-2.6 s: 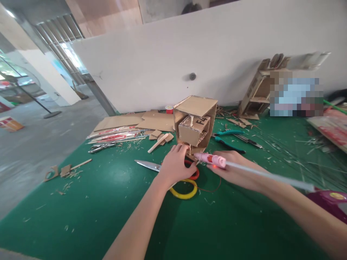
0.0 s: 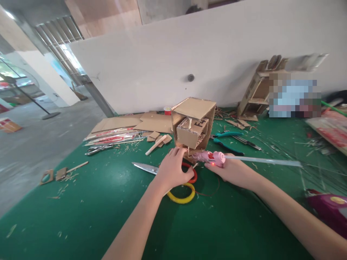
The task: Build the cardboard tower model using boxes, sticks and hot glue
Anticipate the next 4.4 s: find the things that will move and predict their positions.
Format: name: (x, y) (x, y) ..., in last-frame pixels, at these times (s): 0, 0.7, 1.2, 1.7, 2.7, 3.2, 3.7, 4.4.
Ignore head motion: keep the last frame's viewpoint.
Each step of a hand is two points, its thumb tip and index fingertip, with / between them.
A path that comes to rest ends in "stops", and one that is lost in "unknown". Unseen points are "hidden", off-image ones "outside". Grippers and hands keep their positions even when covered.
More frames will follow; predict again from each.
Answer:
pink hot glue gun: (214, 157) (224, 160) (241, 156) (239, 151) (242, 154) stops
left hand: (191, 168)/(190, 154) (190, 166)/(190, 153) (191, 165)/(191, 151) (188, 159)/(192, 151) (187, 159)/(192, 150) (187, 157)/(191, 154) (188, 153)/(189, 156) (187, 150)/(188, 152)
right hand: (207, 163)/(217, 173) (217, 165)/(218, 170) (231, 159)/(223, 152) (230, 154)/(226, 153) (206, 159)/(203, 160) (202, 154)/(199, 153) (199, 158)/(197, 160) (198, 156)/(195, 158)

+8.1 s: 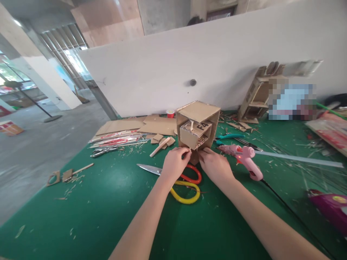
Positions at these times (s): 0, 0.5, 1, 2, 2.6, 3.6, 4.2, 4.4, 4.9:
right hand: (200, 155)/(200, 157) (202, 157)/(199, 156) (202, 157)/(199, 156) (197, 156)/(195, 154) (203, 155)/(201, 156) (196, 147)/(200, 148) (196, 146)/(198, 146) (200, 149)/(198, 146) (200, 151)/(197, 149)

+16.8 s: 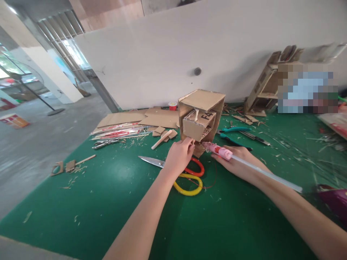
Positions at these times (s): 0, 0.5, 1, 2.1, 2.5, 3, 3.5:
pink hot glue gun: (221, 152) (220, 152) (222, 152) (226, 148) (228, 143) stops
right hand: (215, 155)/(218, 157) (213, 156)/(220, 159) (215, 155)/(220, 159) (217, 152)/(227, 162) (216, 149)/(230, 162) (217, 147)/(230, 160) (217, 147)/(228, 159)

